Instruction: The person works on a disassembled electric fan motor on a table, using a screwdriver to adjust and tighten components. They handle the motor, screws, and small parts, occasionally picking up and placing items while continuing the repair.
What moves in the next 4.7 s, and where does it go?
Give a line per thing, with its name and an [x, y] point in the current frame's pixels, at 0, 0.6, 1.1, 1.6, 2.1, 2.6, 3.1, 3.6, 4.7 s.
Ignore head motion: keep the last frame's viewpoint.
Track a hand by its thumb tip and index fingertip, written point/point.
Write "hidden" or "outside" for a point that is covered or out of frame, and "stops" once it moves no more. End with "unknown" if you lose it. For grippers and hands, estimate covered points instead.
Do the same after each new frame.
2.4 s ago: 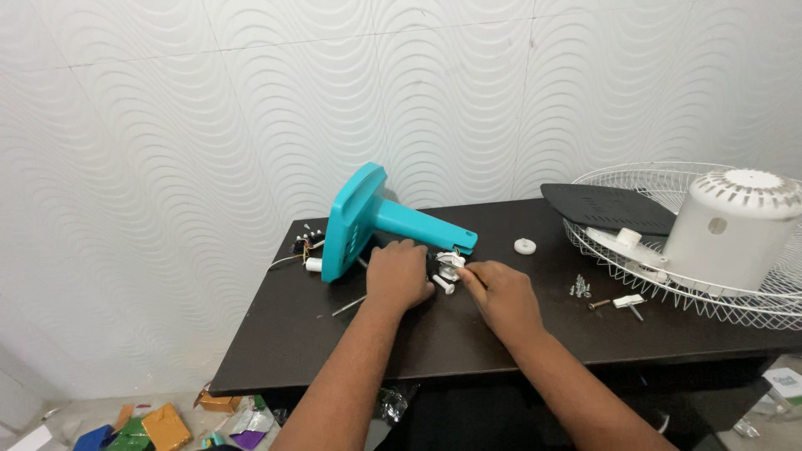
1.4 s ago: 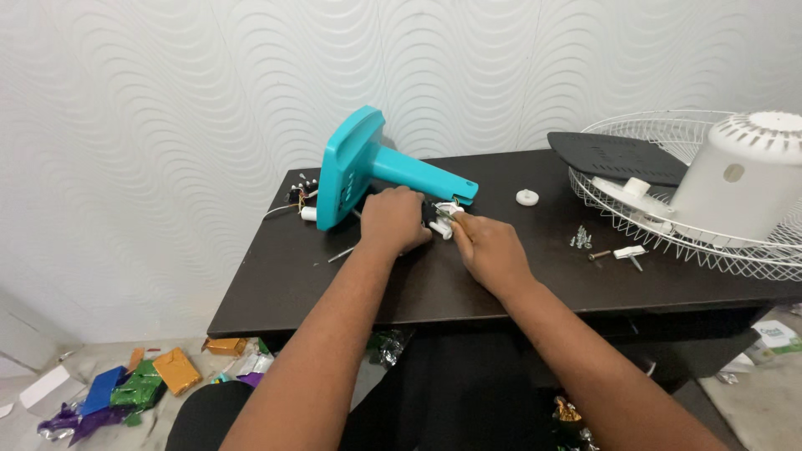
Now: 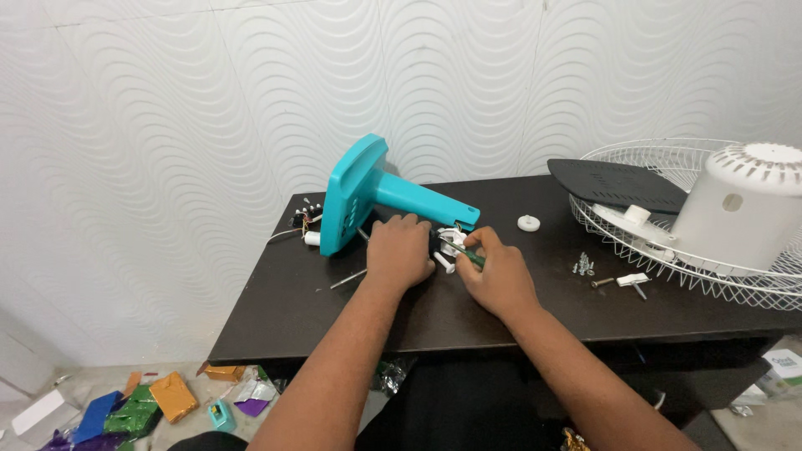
green-handled screwdriver: [467, 254] [456, 244] [464, 252] [456, 245] [487, 244] [515, 227] [520, 236] [518, 234] hidden
grey and black fan motor: [417, 246] [416, 243] [418, 246] [416, 248] [420, 251] [416, 251] [413, 263] [393, 291] [352, 293]
white plastic neck bracket: [452, 239] [452, 239] [452, 239] [452, 239] [452, 239] [452, 239] [452, 239] [444, 253] [436, 272]
left hand: [427, 261]/[424, 235] [427, 260]/[423, 235] [430, 261]/[423, 237] [433, 270]/[422, 243] [435, 268]/[431, 239] [435, 276]/[435, 228] [427, 289]/[432, 235] [401, 320]/[416, 267] [351, 331]/[371, 293]
right hand: [461, 258]/[471, 246] [457, 252]/[457, 240] [460, 256]/[470, 245] [461, 253]/[464, 244] [474, 229]/[484, 241] [507, 243]/[509, 225] [499, 255]/[508, 252] [495, 256]/[513, 249] [488, 247]/[499, 233]

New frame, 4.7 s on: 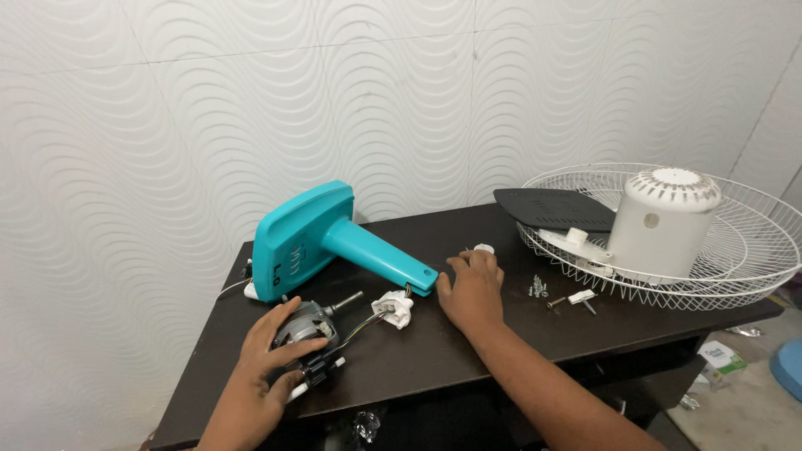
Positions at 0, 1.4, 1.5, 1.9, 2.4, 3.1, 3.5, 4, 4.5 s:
grey and black fan motor: [308, 340] [332, 339] stops
teal fan base: [326, 241] [328, 239] [327, 239] [328, 237] [329, 232] [328, 230] [326, 232] [338, 254] [316, 233]
white plastic neck bracket: [393, 308] [401, 307] [401, 307] [401, 307] [401, 303] [402, 306] [403, 312] [396, 305] [386, 292]
left hand: [309, 381]/[328, 338] [318, 369]/[306, 315] [318, 367]/[306, 316] [317, 368]/[304, 316] [314, 364]/[305, 320] [211, 252]/[238, 277] [273, 255]/[298, 249] [308, 305]/[281, 277] [272, 276]/[280, 256]
right hand: [443, 278]/[452, 263] [420, 289]/[425, 262] [419, 289]/[424, 261] [423, 283]/[431, 259] [430, 279]/[437, 262] [435, 276]/[434, 267] [436, 281]/[433, 270] [429, 281]/[426, 270] [426, 282]/[425, 280]

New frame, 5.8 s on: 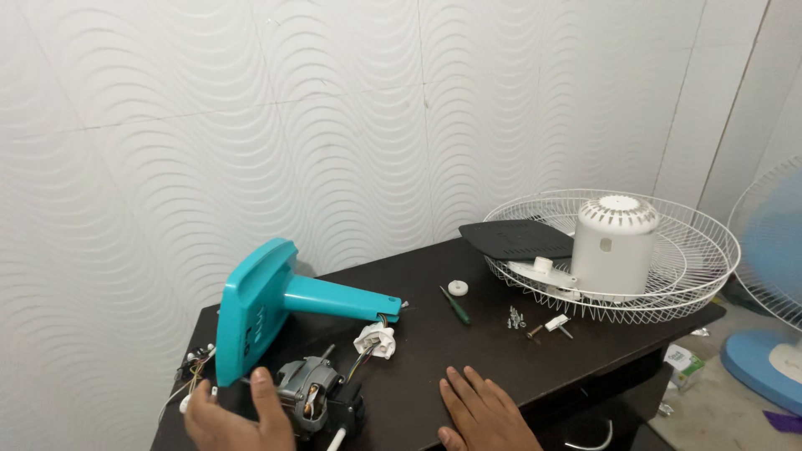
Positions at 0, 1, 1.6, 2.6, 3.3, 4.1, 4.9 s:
grey and black fan motor: [316, 393] [316, 393] [316, 393] [304, 388] [332, 390] [340, 378] [324, 383]
small round white plastic disc: [457, 288] [457, 288] [457, 288] hidden hidden [453, 271] [435, 282]
left hand: [262, 370]/[201, 383] [269, 389]/[218, 385] [264, 387]/[236, 385] [320, 382]/[268, 377] [359, 408]/[295, 367] [366, 388]/[316, 350] [340, 396]/[295, 363]
right hand: [444, 426]/[450, 386] [454, 428]/[455, 402] [465, 437]/[452, 396] [440, 295]/[441, 290] [449, 294]/[443, 286] [455, 279]/[444, 264] [436, 283]/[436, 266]

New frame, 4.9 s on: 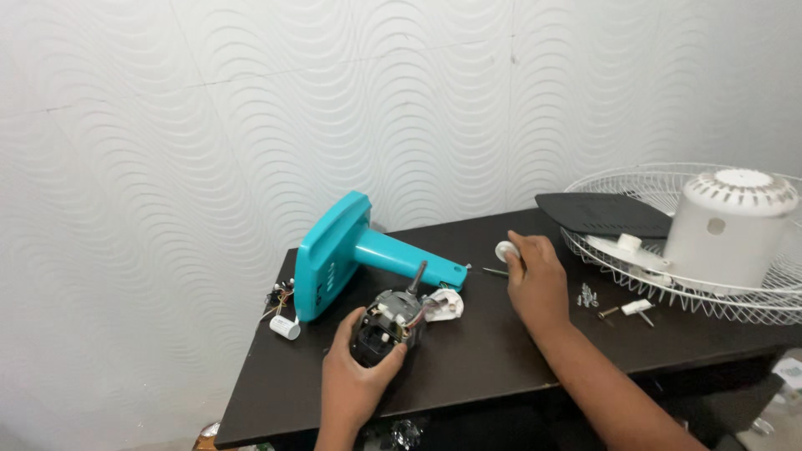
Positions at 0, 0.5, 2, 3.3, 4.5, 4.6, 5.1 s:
small round white plastic disc: [506, 252] [428, 275] [367, 315] [361, 318] [365, 320] stops
left hand: [400, 346]/[361, 309] [400, 355]/[357, 309] [382, 349]/[364, 307] [381, 354]/[353, 308] [381, 353]/[344, 306] [380, 355]/[346, 307] [388, 356]/[351, 307]
right hand: [508, 253]/[510, 236] [431, 280]/[439, 262] [367, 333]/[373, 305] [370, 331]/[366, 312] [419, 311]/[421, 278] [413, 306]/[422, 272] [395, 311]/[402, 278]

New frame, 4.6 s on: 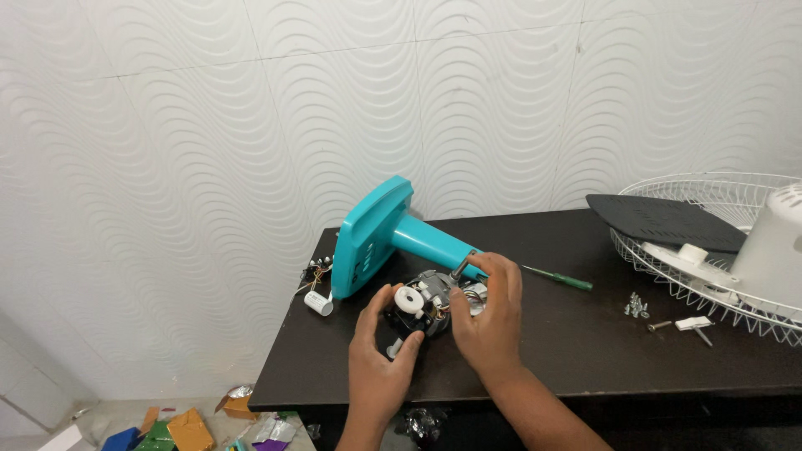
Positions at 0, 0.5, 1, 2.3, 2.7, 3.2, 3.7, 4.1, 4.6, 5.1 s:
left hand: [421, 337]/[390, 286] [428, 339]/[396, 286] [424, 336]/[379, 285] [421, 338]/[383, 286] [424, 335]/[376, 289] [414, 336]/[377, 331] [410, 341]/[381, 322] [399, 339]/[394, 331] stops
right hand: [459, 291]/[472, 258] [440, 295]/[451, 261] [408, 336]/[408, 282] [399, 339]/[419, 271] [402, 334]/[416, 278] [405, 338]/[413, 273] [407, 337]/[412, 277] [405, 338]/[412, 278] [406, 338]/[420, 278] [402, 340]/[421, 284]

